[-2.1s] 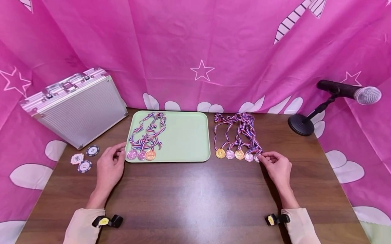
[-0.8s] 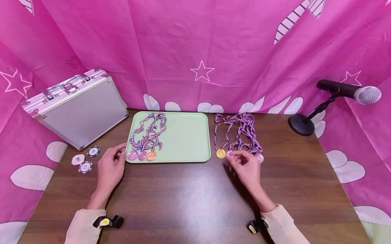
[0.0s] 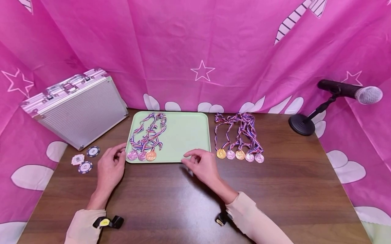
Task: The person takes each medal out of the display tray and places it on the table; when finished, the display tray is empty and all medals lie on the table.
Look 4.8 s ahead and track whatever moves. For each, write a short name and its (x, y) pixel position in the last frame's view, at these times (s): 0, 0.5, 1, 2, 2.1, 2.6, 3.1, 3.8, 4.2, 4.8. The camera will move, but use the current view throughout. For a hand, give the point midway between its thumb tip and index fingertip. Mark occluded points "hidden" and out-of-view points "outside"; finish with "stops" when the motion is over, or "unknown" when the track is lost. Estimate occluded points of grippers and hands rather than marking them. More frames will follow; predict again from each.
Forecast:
bronze medal with striped ribbon: (151, 156) (151, 156) (151, 156) (157, 152) (159, 148) (176, 134) (217, 113) (276, 125) (270, 150) (268, 158)
right hand: (177, 158) (157, 157) (146, 155) (153, 147) (155, 144) (173, 130) (216, 110) (271, 123) (265, 146) (264, 154)

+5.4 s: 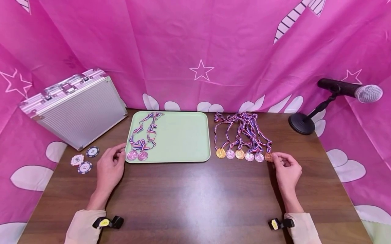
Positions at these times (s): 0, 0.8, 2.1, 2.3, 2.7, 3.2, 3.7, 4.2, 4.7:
silver medal with striped ribbon: (143, 156) (143, 156) (143, 156) (143, 156) (143, 156) (143, 156) (161, 155) (173, 155) (181, 145)
right hand: (266, 153) (228, 160) (162, 158) (155, 156) (141, 152) (139, 153) (154, 152) (166, 152) (174, 140)

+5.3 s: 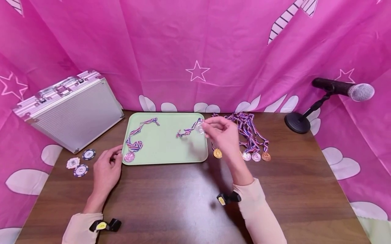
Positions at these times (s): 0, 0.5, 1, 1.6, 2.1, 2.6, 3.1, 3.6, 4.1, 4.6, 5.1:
silver medal with striped ribbon: (202, 127) (261, 107) (274, 109) (277, 149) (275, 155) stops
right hand: (198, 124) (258, 102) (270, 107) (271, 145) (269, 152) (271, 149) (244, 149) (204, 154) (172, 156) (144, 158) (131, 157)

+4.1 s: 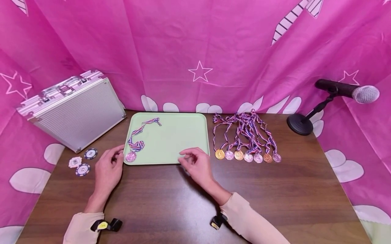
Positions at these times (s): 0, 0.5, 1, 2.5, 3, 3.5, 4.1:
silver medal with striped ribbon: (131, 157) (131, 157) (131, 157) (189, 156) (190, 156) (198, 144) (268, 93)
right hand: (174, 156) (146, 158) (133, 157) (183, 150) (183, 154) (193, 140) (265, 90)

